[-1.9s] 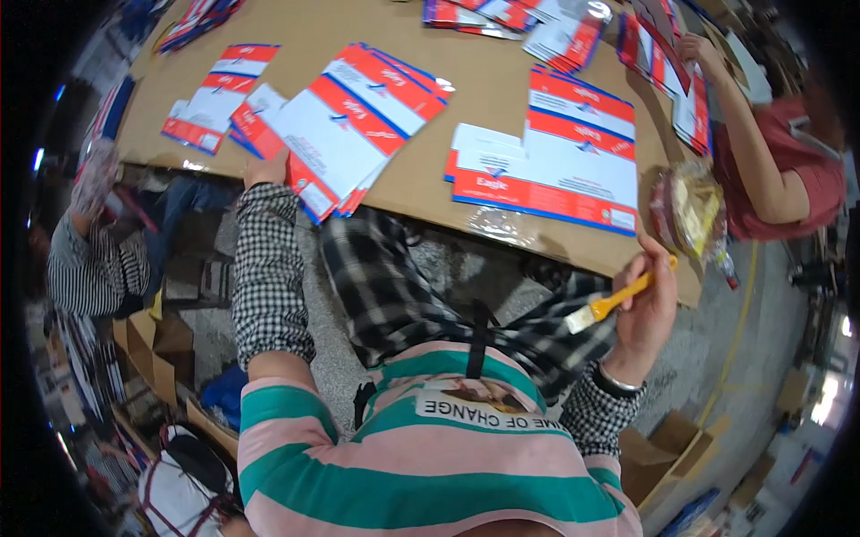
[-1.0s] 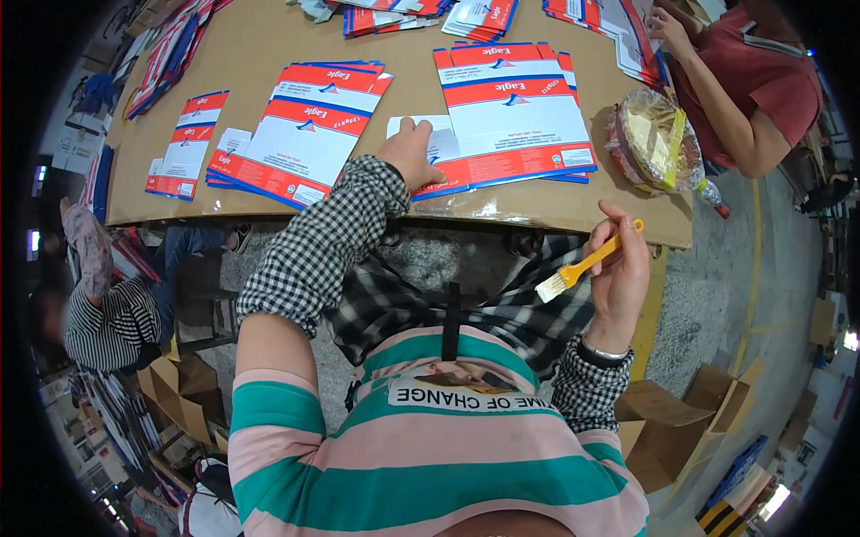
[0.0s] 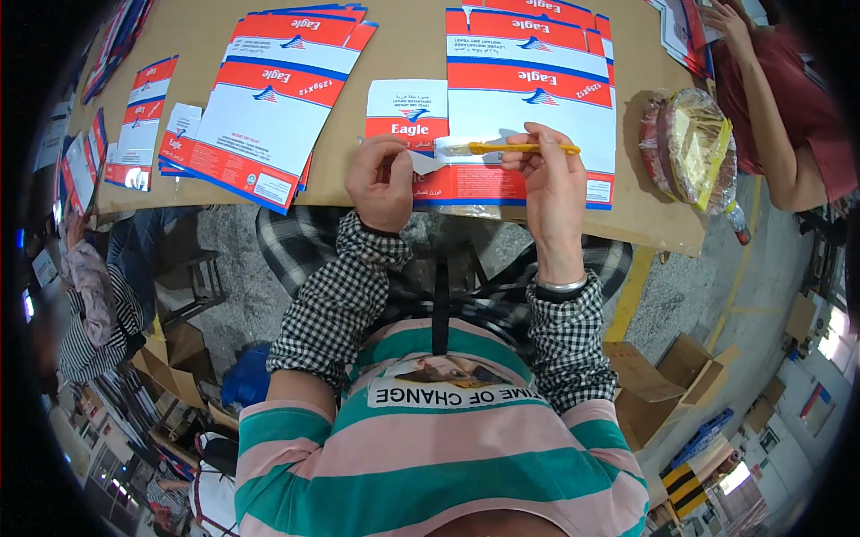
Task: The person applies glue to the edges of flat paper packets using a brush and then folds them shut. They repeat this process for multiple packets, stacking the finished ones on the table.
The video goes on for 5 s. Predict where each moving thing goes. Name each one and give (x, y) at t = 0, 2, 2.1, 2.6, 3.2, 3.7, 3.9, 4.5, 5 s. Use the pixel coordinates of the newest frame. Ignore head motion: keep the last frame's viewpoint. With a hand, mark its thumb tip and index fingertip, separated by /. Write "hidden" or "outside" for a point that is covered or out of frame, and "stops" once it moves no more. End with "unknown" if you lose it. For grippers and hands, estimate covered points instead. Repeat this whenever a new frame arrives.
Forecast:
yellow glue brush: (509, 148) (498, 162) (502, 164) (501, 161) (512, 151) (570, 178) (594, 209) (668, 265) (641, 244)
red, white and blue flat paper packet: (527, 118) (526, 119) (525, 119) (525, 119) (525, 118) (527, 119) (530, 118) (358, 135) (258, 108)
left hand: (403, 152)/(403, 150) (402, 159)/(401, 153) (403, 160)/(402, 153) (402, 160)/(402, 153) (402, 158)/(401, 153) (405, 132)/(403, 127) (416, 167)/(411, 178) (256, 177)/(267, 172) (172, 139)/(151, 148)
right hand: (550, 134)/(529, 127) (522, 155)/(507, 147) (528, 154)/(513, 146) (525, 148)/(509, 143) (550, 128)/(528, 128) (613, 168)/(592, 158) (639, 206)/(619, 194) (713, 283)/(701, 264) (703, 262)/(682, 235)

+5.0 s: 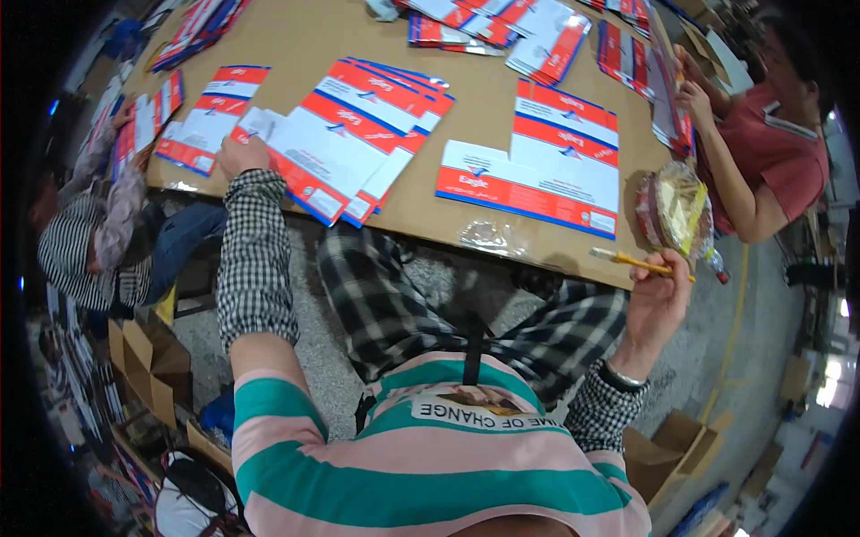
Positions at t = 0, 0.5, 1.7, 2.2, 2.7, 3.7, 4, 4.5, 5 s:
yellow glue brush: (641, 263) (612, 245) (688, 206) (703, 210) (556, 194) (545, 189) stops
left hand: (250, 138)/(227, 138) (477, 203)/(474, 156) (449, 182)/(451, 179) (453, 177)/(451, 179) (464, 185)/(464, 182) stops
right hand: (686, 268)/(669, 252) (653, 241)/(636, 229) (707, 196)/(698, 201) (723, 211)/(712, 208) (585, 186)/(573, 188) (566, 177)/(555, 181) stops

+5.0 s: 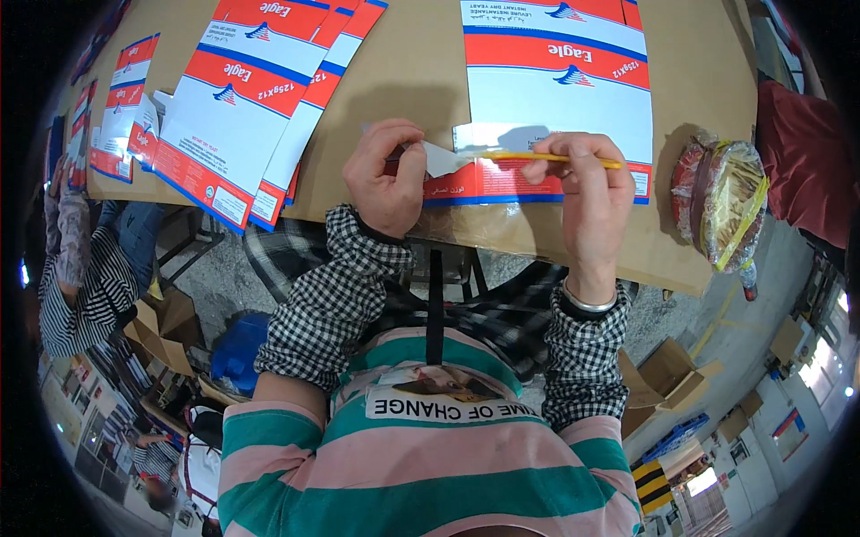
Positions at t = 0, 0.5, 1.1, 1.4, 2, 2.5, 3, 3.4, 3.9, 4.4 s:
yellow glue brush: (540, 157) (537, 150) (534, 145) (534, 140) (534, 147) (603, 183) (639, 293) (656, 315) (673, 333) (655, 311)
red, white and blue flat paper packet: (555, 98) (555, 98) (554, 99) (555, 98) (553, 98) (553, 96) (554, 96) (506, 127) (301, 71) (264, 81)
right hand: (577, 144)/(560, 147) (578, 131)/(556, 138) (564, 127)/(546, 134) (567, 122)/(551, 128) (576, 120)/(555, 132) (662, 179)/(638, 178) (689, 306)/(665, 297) (704, 335)/(686, 328) (721, 359)/(702, 348) (721, 339)/(694, 326)

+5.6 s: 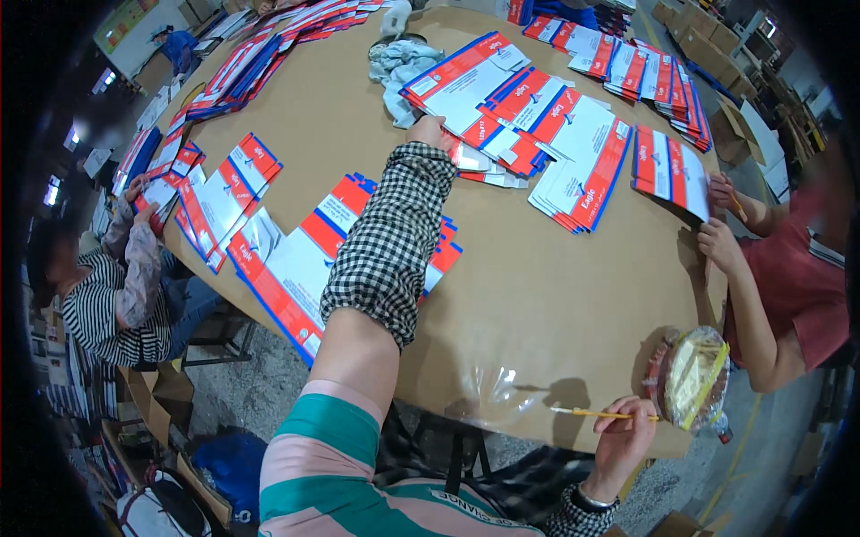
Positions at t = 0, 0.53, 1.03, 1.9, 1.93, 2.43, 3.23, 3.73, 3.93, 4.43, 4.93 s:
yellow glue brush: (603, 415) (599, 396) (619, 457) (580, 422) (582, 419) (647, 430) (684, 512) (668, 512) (670, 512) (663, 487) (650, 490)
stack of flat paper packets: (464, 86) (463, 86) (393, 217) (489, 413) (487, 412) (497, 409) (495, 379) (530, 375) (544, 366) (554, 354) (561, 352)
red, white and blue flat paper packet: hidden hidden hidden hidden hidden hidden hidden (533, 372) (551, 362) (561, 348) (567, 346)
left hand: (442, 117)/(436, 120) (432, 97)/(429, 97) (341, 252)/(335, 238) (444, 393)/(443, 371) (442, 393)/(441, 371) (448, 393)/(447, 368) (427, 421)/(412, 423) (521, 426)/(521, 418) (527, 441)/(520, 423) (454, 375)/(425, 336) (486, 399)/(484, 340)
right hand: (646, 407)/(629, 409) (639, 390)/(622, 393) (667, 460)/(647, 456) (553, 464)/(528, 451) (553, 464)/(532, 453) (579, 453)/(586, 463) (641, 517)/(641, 511) (645, 521)/(637, 515) (643, 522)/(638, 515) (639, 504)/(631, 497) (638, 486)/(649, 470)

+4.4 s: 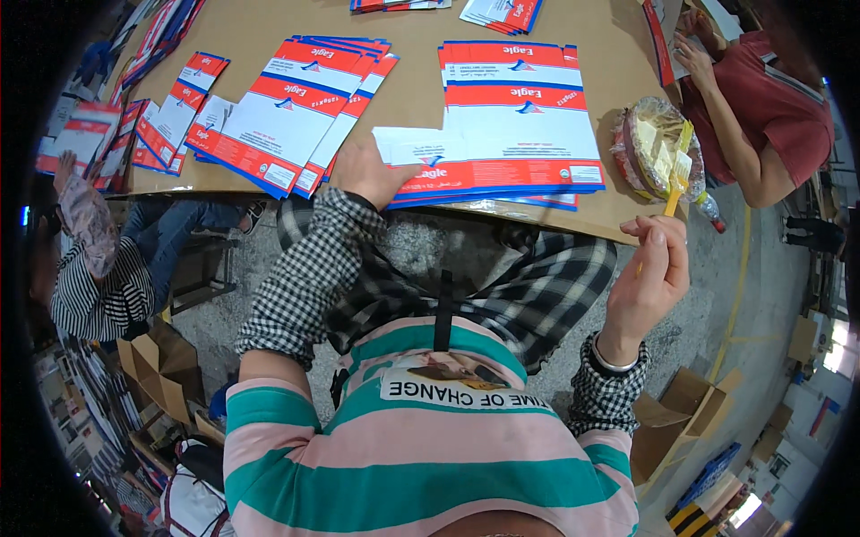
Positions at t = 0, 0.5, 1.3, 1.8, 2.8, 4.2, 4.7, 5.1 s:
yellow glue brush: (672, 201) (658, 210) (656, 137) (681, 149) (506, 136) (504, 139) (503, 138) (509, 132)
red, white and blue flat paper packet: (516, 121) (523, 119) (526, 116) (510, 102) (516, 93) stops
left hand: (415, 167)/(379, 139) (454, 187)/(438, 130) (432, 165)/(427, 144) (429, 134)/(419, 138) (425, 155)/(424, 147) stops
right hand: (654, 230)/(640, 224) (642, 207)/(646, 181) (668, 121)/(663, 129) (713, 147)/(702, 149) (530, 122)/(522, 127) (524, 127)/(519, 131) (518, 131)/(513, 132) (526, 124)/(522, 124)

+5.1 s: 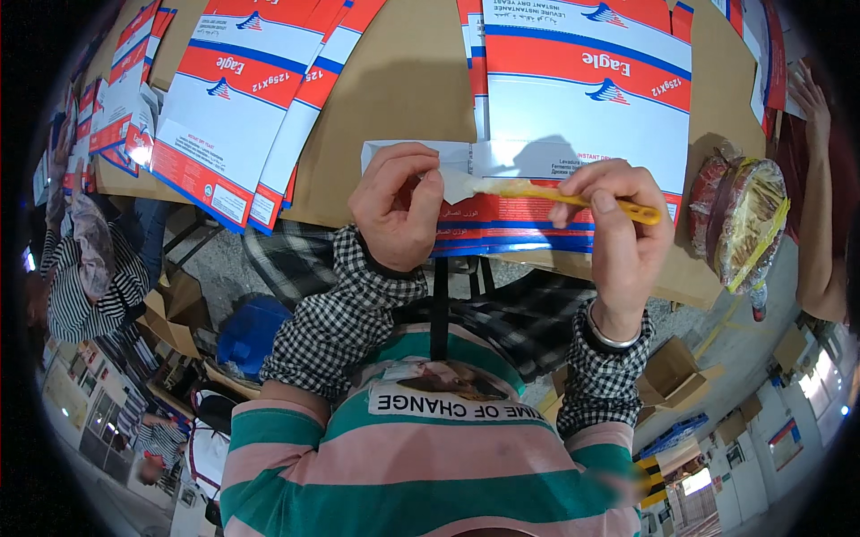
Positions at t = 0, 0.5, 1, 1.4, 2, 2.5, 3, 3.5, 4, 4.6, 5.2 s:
yellow glue brush: (564, 199) (563, 200) (561, 177) (558, 161) (663, 266) (674, 325) (681, 346) (727, 402) (718, 388) (684, 430) (686, 389)
red, white and blue flat paper packet: (586, 111) (586, 113) (594, 112) (585, 111) (559, 103) (532, 110) (516, 88) (260, 50) (253, 71) (222, 106) (222, 106)
left hand: (432, 173)/(432, 163) (431, 174)/(431, 164) (427, 176)/(432, 163) (431, 171)/(431, 161) (448, 143)/(422, 143) (390, 176)/(339, 158) (347, 118)/(317, 100) (109, 143)/(103, 140) (229, 129)/(177, 142) (201, 165)/(182, 175) unknown
right hand: (596, 192)/(591, 191) (590, 189)/(584, 191) (595, 161)/(583, 164) (582, 148)/(571, 150) (702, 278)/(689, 275) (710, 347)/(700, 339) (716, 374)/(709, 356) (744, 443)/(738, 425) (747, 437)/(738, 410) (712, 476)/(733, 444) (714, 412)/(705, 403)

